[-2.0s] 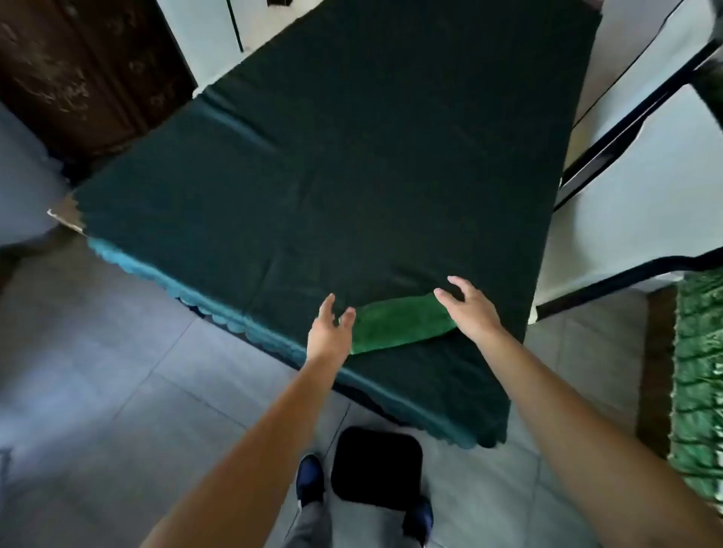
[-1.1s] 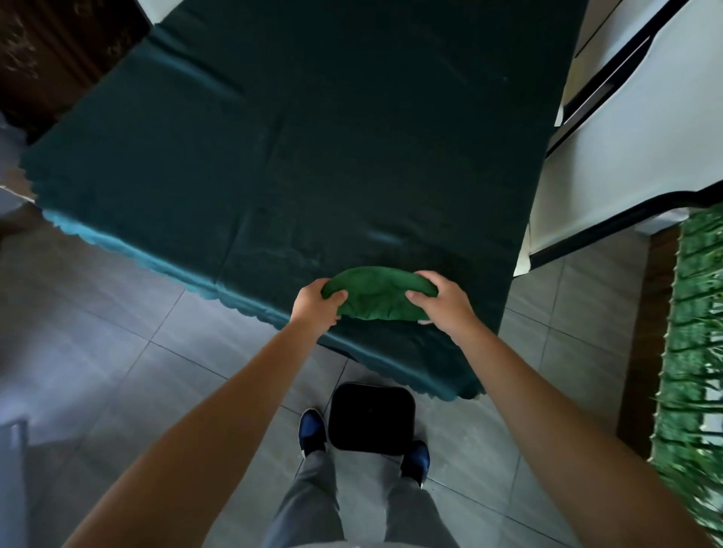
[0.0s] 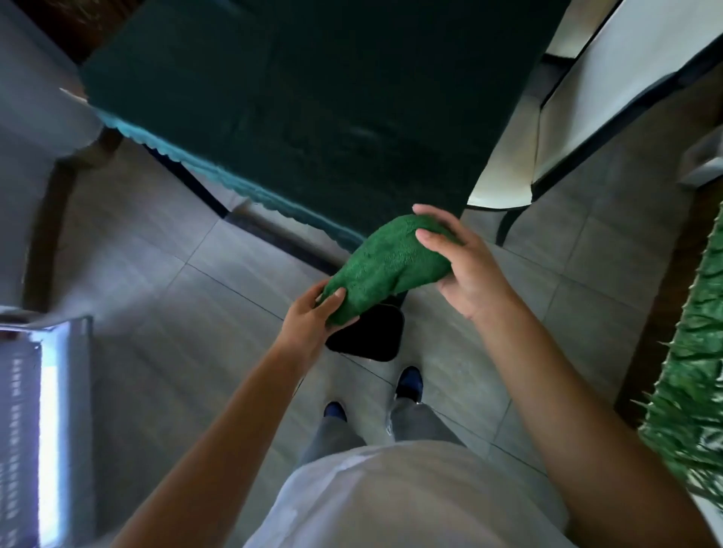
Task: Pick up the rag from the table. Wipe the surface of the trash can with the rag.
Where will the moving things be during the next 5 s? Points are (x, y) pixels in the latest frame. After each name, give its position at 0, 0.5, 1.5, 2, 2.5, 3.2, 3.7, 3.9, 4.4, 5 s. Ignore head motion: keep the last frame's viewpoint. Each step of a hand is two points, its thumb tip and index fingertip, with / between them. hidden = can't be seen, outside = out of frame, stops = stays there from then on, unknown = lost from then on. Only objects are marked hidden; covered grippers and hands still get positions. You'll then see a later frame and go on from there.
green rag: (387, 262) (311, 396) (426, 540) (376, 433) (387, 381) (375, 382) (396, 393) (398, 392) (403, 374) (386, 369)
black plastic trash can: (368, 331) (368, 331) (368, 331) (368, 331) (368, 331) (368, 331) (368, 331) (362, 338) (370, 370) (372, 369)
left hand: (341, 295)/(346, 284) (288, 353)/(292, 302) (413, 515)/(395, 436) (365, 405)/(368, 392) (381, 363)/(379, 361) (365, 358)/(362, 355) (354, 361)/(354, 354) (355, 355)/(355, 350) stops
right hand: (416, 236)/(414, 211) (327, 349)/(332, 304) (468, 501)/(454, 447) (377, 431)/(388, 411) (391, 374)/(396, 364) (380, 372)/(385, 355) (401, 385)/(408, 374) (402, 380)/(408, 373) (402, 366)/(410, 356) (387, 363)/(402, 351)

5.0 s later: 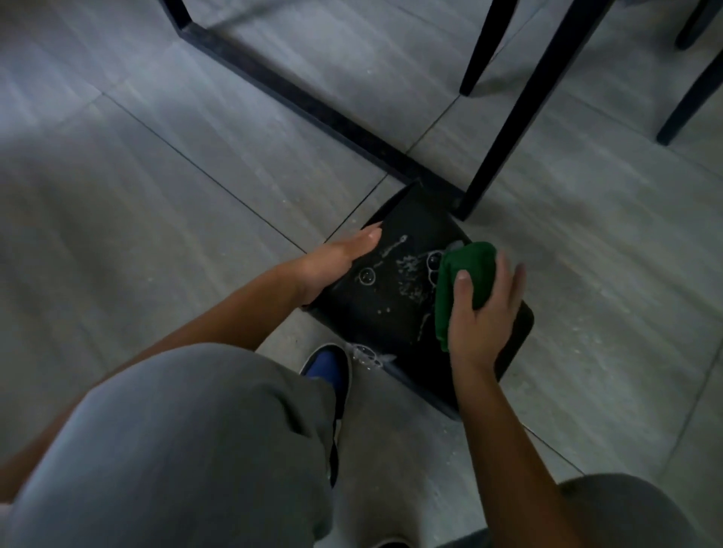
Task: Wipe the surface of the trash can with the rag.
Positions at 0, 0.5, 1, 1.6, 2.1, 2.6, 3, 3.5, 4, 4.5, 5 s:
green rag: (463, 285) (405, 239) (484, 285) (469, 316) (389, 282) (396, 257) (470, 316) (458, 276) (430, 277) (365, 251) (383, 266)
black plastic trash can: (412, 296) (405, 277) (395, 279) (396, 266) (411, 268) (413, 267) (400, 265) (390, 272) (393, 268) (400, 273) (404, 271)
left hand: (376, 232)/(388, 242) (362, 215)/(379, 232) (356, 226)/(368, 218) (354, 209)/(361, 206) (352, 195)/(381, 213) (356, 209)/(373, 222) (351, 213)/(362, 215) (341, 214)/(356, 224) (347, 221)/(358, 227) (332, 208)/(358, 237) (336, 213)/(352, 234)
right hand: (466, 272)/(502, 254) (378, 241)/(392, 216) (482, 267)/(501, 260) (469, 302)/(489, 286) (366, 292)/(385, 260) (361, 249)/(386, 219) (466, 301)/(498, 285) (477, 264)/(485, 248) (420, 275)/(455, 255) (337, 275)/(343, 248) (375, 288)/(383, 267)

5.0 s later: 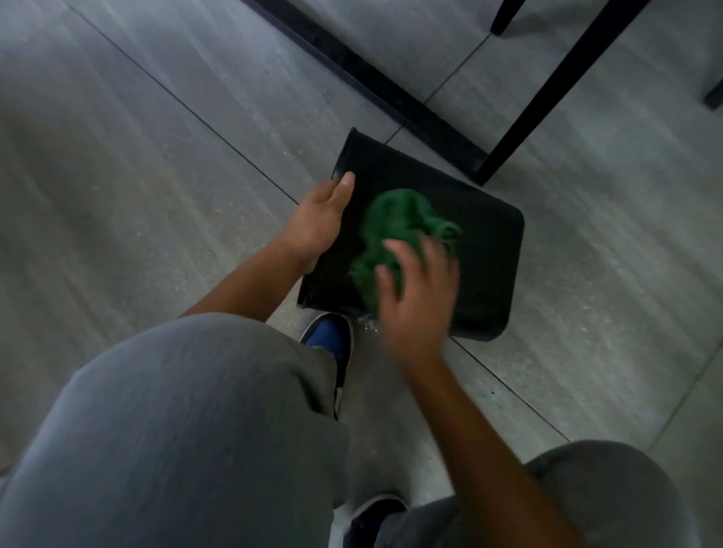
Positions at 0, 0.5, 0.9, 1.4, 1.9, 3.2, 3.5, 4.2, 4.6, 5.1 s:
green rag: (399, 237) (390, 211) (435, 229) (507, 259) (498, 293) (546, 278) (545, 272) (541, 273) (532, 274) (483, 239)
black plastic trash can: (416, 240) (412, 231) (419, 235) (406, 240) (410, 242) (421, 253) (423, 254) (429, 283) (423, 281) (443, 283)
left hand: (349, 173)/(365, 199) (345, 167)/(361, 189) (363, 167)/(380, 189) (348, 173)/(367, 192) (363, 160)/(372, 174) (376, 157)/(380, 120) (375, 168)/(387, 123) (369, 188)/(364, 150) (375, 183)/(377, 147) (380, 179)/(395, 152)
right hand: (389, 261)/(398, 239) (369, 237)/(383, 207) (395, 248)/(410, 220) (501, 271)/(527, 256) (505, 288)/(535, 279) (560, 278)/(584, 257) (562, 275)/(582, 254) (558, 259)/(582, 240) (540, 267)/(564, 236) (503, 216)/(507, 200)

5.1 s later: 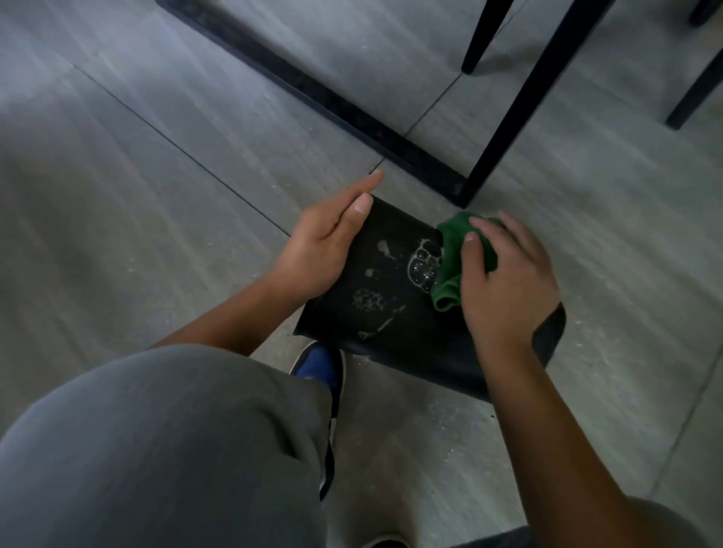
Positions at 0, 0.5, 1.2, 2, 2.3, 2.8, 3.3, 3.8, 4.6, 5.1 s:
green rag: (461, 254) (431, 303) (510, 282) (523, 284) (523, 255) (481, 245) (415, 205) (524, 250) (364, 248) (377, 261)
black plastic trash can: (424, 299) (425, 292) (418, 268) (424, 260) (420, 260) (423, 257) (435, 257) (421, 251) stops
left hand: (355, 201)/(370, 176) (349, 192)/(359, 176) (342, 213)/(337, 174) (352, 239)/(332, 182) (343, 225)/(337, 180) (350, 223)/(341, 176) (351, 205)/(351, 174) (346, 199)/(351, 166) (344, 201)/(351, 176) (339, 204)/(340, 175)
right hand: (477, 231)/(480, 216) (434, 312)/(442, 284) (511, 280)/(531, 262) (525, 288)/(546, 270) (549, 239)/(552, 227) (455, 256)/(481, 227) (398, 214)/(404, 181) (510, 255)/(515, 239) (331, 264)/(340, 237) (354, 285)/(364, 260)

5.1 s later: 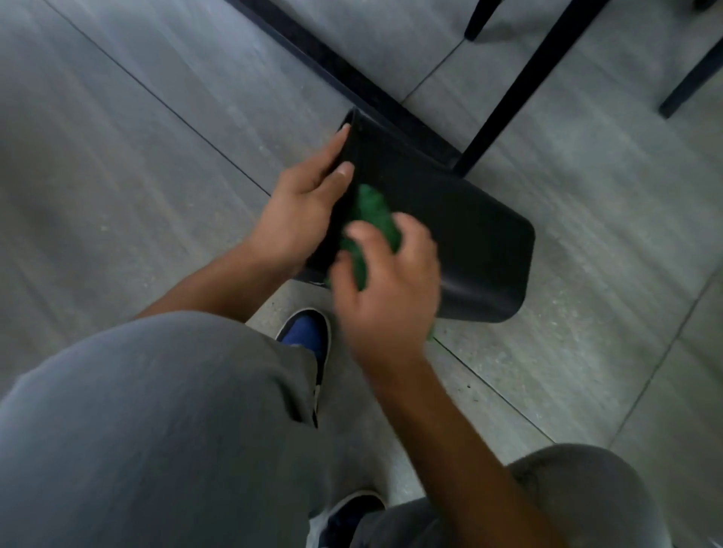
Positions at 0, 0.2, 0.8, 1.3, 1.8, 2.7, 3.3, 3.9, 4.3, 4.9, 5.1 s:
green rag: (374, 232) (412, 249) (495, 222) (482, 227) (502, 244) (527, 272) (514, 282) (511, 299) (487, 303) (469, 234) (423, 204)
black plastic trash can: (420, 220) (405, 218) (404, 212) (406, 207) (401, 216) (419, 208) (400, 240) (394, 237) (385, 261) (382, 283) (385, 286)
left hand: (338, 169)/(339, 138) (323, 166)/(330, 136) (382, 206)/(366, 123) (357, 214)/(357, 142) (302, 259)/(329, 194) (329, 225)/(341, 191) (367, 186)/(371, 133) (358, 223)/(368, 163) (348, 218)/(355, 157) (341, 223)/(350, 173) (348, 214)/(357, 175)
right hand: (349, 255)/(361, 230) (393, 271)/(405, 249) (489, 217)/(527, 172) (475, 233)/(487, 209) (490, 254)/(508, 230) (514, 273)/(535, 257) (506, 275)/(534, 251) (508, 289)/(529, 273) (490, 280)/(511, 261) (471, 192)/(491, 179) (419, 186)/(429, 164)

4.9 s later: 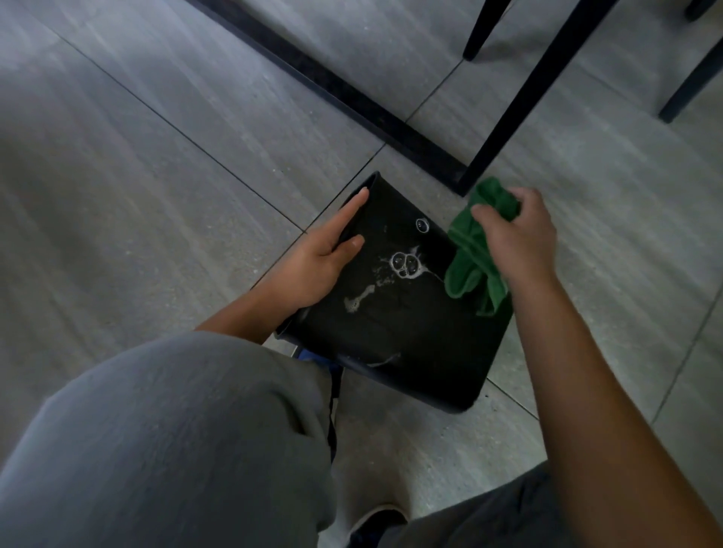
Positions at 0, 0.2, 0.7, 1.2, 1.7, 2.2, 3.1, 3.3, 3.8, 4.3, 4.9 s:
green rag: (479, 243) (433, 216) (415, 291) (376, 281) (391, 297) (501, 314) (447, 287) (491, 283) (400, 287) (379, 260) (424, 254)
black plastic trash can: (398, 294) (401, 297) (408, 289) (407, 281) (404, 282) (398, 283) (398, 281) (393, 281) (394, 271) (398, 263) (387, 263)
left hand: (357, 238)/(363, 191) (363, 229)/(370, 192) (366, 231)/(366, 193) (352, 218)/(355, 187) (351, 220)/(353, 188) (348, 221)/(350, 186) (350, 221)/(352, 184) (351, 220)/(353, 183) (333, 208)/(337, 188) (342, 196)/(343, 171) (329, 205)/(329, 182)
right hand: (479, 203)/(498, 190) (429, 200)/(436, 179) (410, 301)/(424, 273) (358, 296)/(370, 255) (371, 312)/(386, 270) (519, 292)/(538, 276) (428, 286)/(452, 260) (495, 271)/(516, 260) (382, 298)/(394, 269) (356, 270)/(368, 237) (413, 245)/(432, 225)

